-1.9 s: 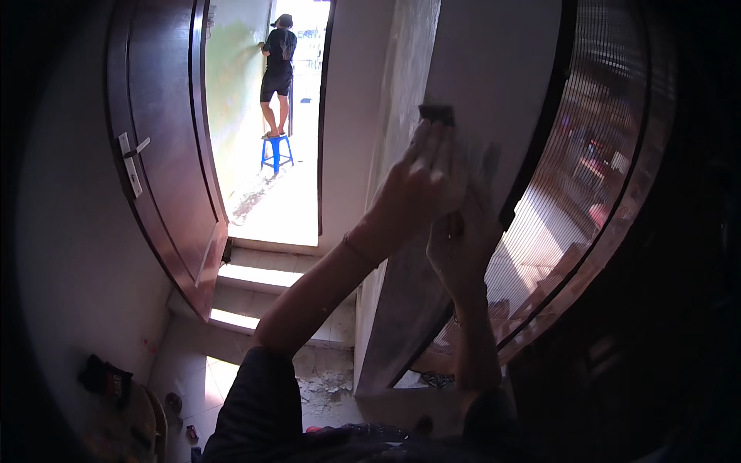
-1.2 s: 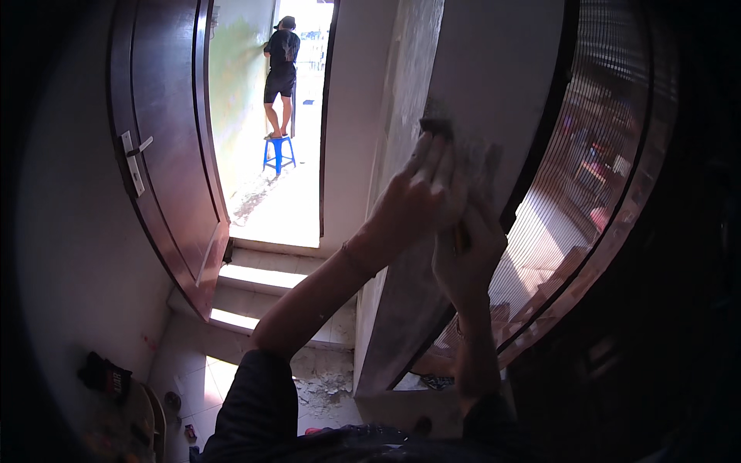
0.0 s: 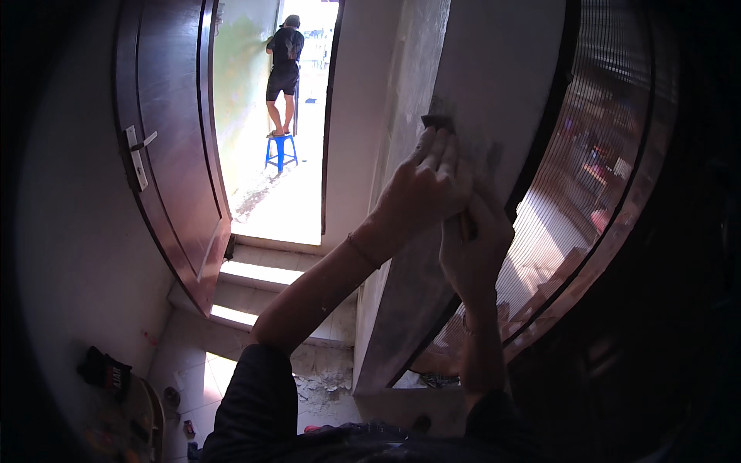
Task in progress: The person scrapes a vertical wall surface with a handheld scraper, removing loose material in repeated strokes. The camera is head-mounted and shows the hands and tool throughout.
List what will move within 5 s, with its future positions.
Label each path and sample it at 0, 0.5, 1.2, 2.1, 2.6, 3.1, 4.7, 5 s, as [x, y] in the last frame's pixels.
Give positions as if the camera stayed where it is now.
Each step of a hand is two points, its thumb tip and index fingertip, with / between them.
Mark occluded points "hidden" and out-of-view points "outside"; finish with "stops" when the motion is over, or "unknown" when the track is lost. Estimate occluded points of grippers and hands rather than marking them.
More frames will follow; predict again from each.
metal scraper with wooden handle: [453, 177] [453, 178] [453, 171] [462, 196] [475, 188] [475, 190] [467, 180] [469, 187]
left hand: [447, 167]/[456, 149] [448, 169]/[457, 149] [446, 162]/[453, 146] [456, 195]/[467, 177] [467, 191]/[480, 172] [465, 192]/[476, 175] [462, 187]/[469, 172] [462, 180]/[471, 164]
right hand: [448, 197]/[455, 178] [448, 196]/[455, 177] [446, 190]/[454, 172] [458, 221]/[465, 201] [470, 215]/[477, 198] [470, 218]/[477, 199] [460, 213]/[469, 191] [465, 202]/[474, 183]

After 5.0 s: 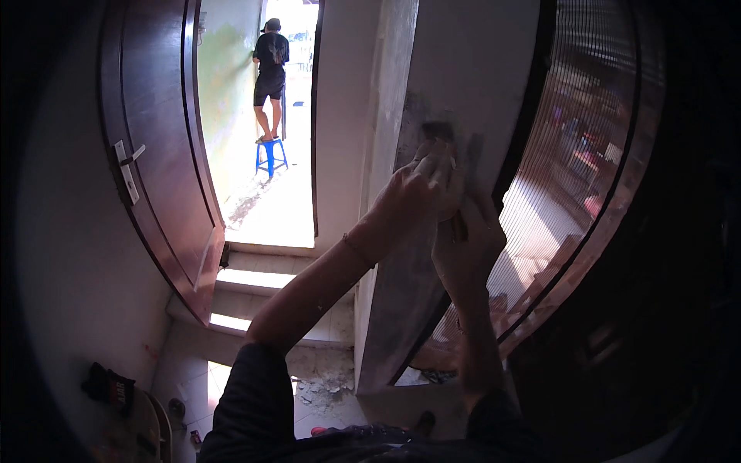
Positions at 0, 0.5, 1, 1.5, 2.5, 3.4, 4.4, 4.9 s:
metal scraper with wooden handle: [449, 182] [456, 173] [447, 172] [450, 159] [446, 163] [450, 179] [446, 397] [470, 405]
left hand: [443, 175]/[451, 158] [446, 167]/[452, 149] [444, 178]/[448, 161] [444, 171]/[449, 153] [440, 168]/[447, 151] [426, 186]/[444, 168] [383, 404]/[384, 398] [383, 412]/[374, 414]
right hand: [446, 197]/[454, 178] [452, 185]/[455, 168] [444, 199]/[450, 181] [445, 190]/[453, 170] [441, 191]/[448, 171] [444, 210]/[462, 186] [447, 415]/[451, 405] [471, 416]/[475, 415]

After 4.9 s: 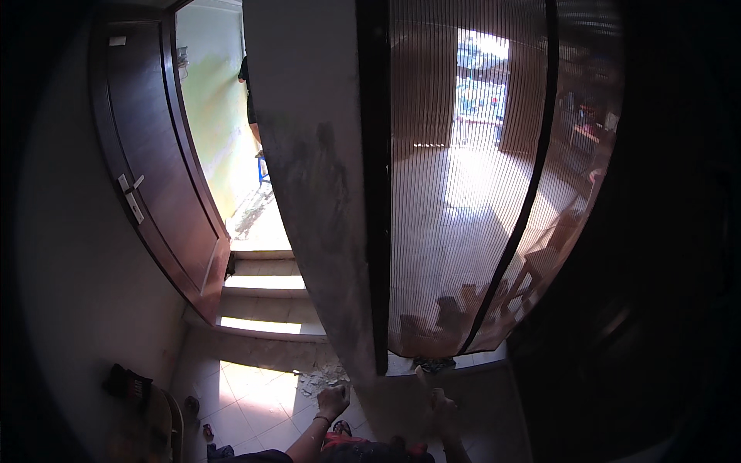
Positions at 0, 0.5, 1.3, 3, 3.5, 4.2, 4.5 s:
metal scraper with wooden handle: [427, 387] [436, 381] [381, 302] [303, 166] [296, 156] [300, 166] [298, 159]
left hand: [350, 391]/[344, 394] [367, 381]/[366, 377] [339, 273]/[332, 254] [303, 138]/[314, 164] [298, 132]/[309, 157] stops
right hand: [428, 399]/[433, 398] [428, 386]/[432, 386] [377, 316]/[381, 320] [301, 163]/[290, 178] [293, 157]/[285, 166] [293, 187]/[303, 159] [292, 185]/[302, 161]

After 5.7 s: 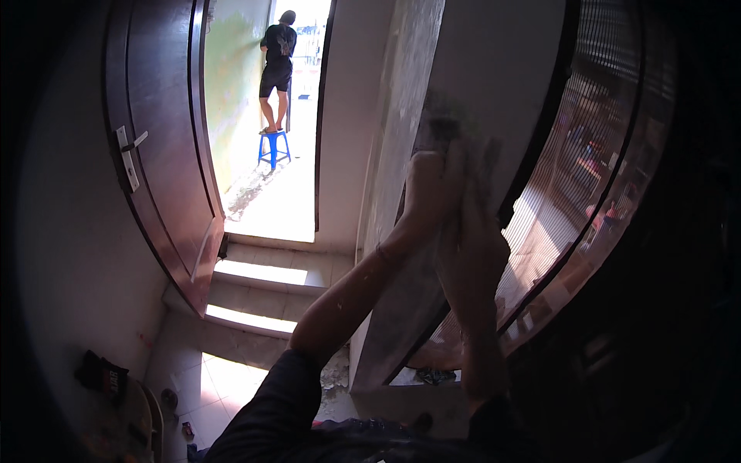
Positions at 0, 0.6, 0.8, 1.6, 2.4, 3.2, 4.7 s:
left hand: [461, 137]/[457, 172] [458, 142]/[449, 178] [461, 139]/[455, 173] [466, 130]/[470, 168] [466, 126]/[464, 164] [469, 127]/[471, 164] [464, 121]/[464, 151]
right hand: [446, 210]/[468, 177] [445, 211]/[462, 183] [445, 209]/[464, 181] [450, 206]/[469, 175] [443, 208]/[465, 177] [449, 209]/[471, 175] [456, 197]/[475, 163]

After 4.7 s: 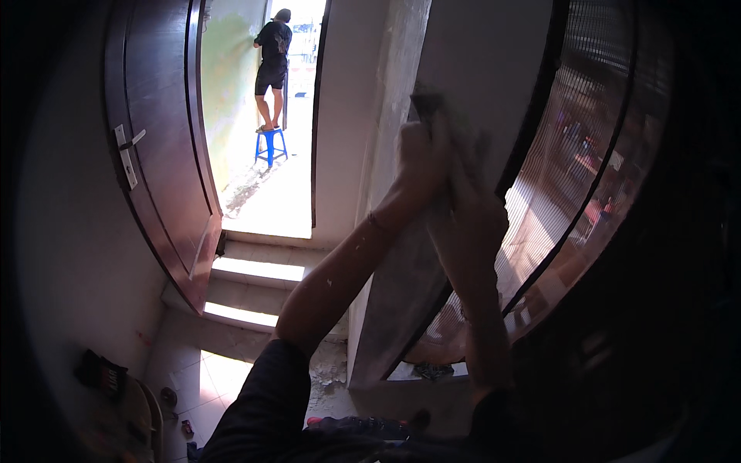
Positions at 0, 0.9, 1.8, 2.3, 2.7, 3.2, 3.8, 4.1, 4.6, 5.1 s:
metal scraper with wooden handle: [441, 155] [422, 337] [446, 337] [459, 222] [453, 193] [455, 188] [461, 190] [463, 191] [466, 187] [466, 183]
left hand: [448, 108]/[450, 138] [380, 365]/[376, 366] [442, 322]/[453, 310] [452, 212]/[467, 188] [443, 177]/[465, 154] [441, 174]/[462, 149] [449, 174]/[464, 150] [453, 172]/[470, 145] [451, 173]/[466, 144] [451, 170]/[468, 138]
right hand: [441, 181]/[459, 148] [422, 352]/[426, 342] [443, 356]/[453, 333] [461, 250]/[469, 223] [456, 210]/[462, 190] [460, 204]/[462, 186] [464, 205]/[466, 186] [467, 201]/[468, 184] stops

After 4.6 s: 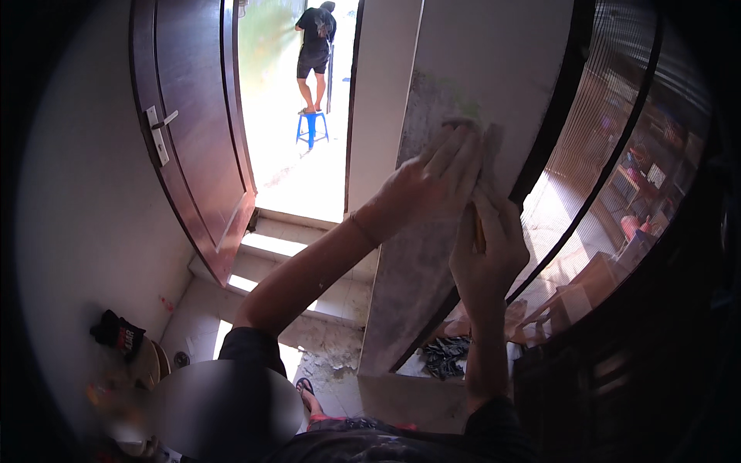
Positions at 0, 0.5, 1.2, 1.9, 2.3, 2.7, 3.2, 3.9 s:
metal scraper with wooden handle: [472, 188] [472, 183] [473, 165] [468, 158] [476, 147] [465, 173] [463, 185] [462, 185]
left hand: [460, 171]/[477, 140] [460, 168]/[479, 134] [461, 155]/[477, 125] [454, 143]/[475, 118] [459, 142]/[481, 111] [453, 172]/[471, 144] [459, 172]/[473, 146] [458, 167]/[473, 142]
right hand: [470, 204]/[473, 183] [470, 198]/[475, 179] [470, 188]/[473, 168] [465, 181]/[468, 161] [473, 175]/[475, 156] [462, 204]/[463, 185] stops

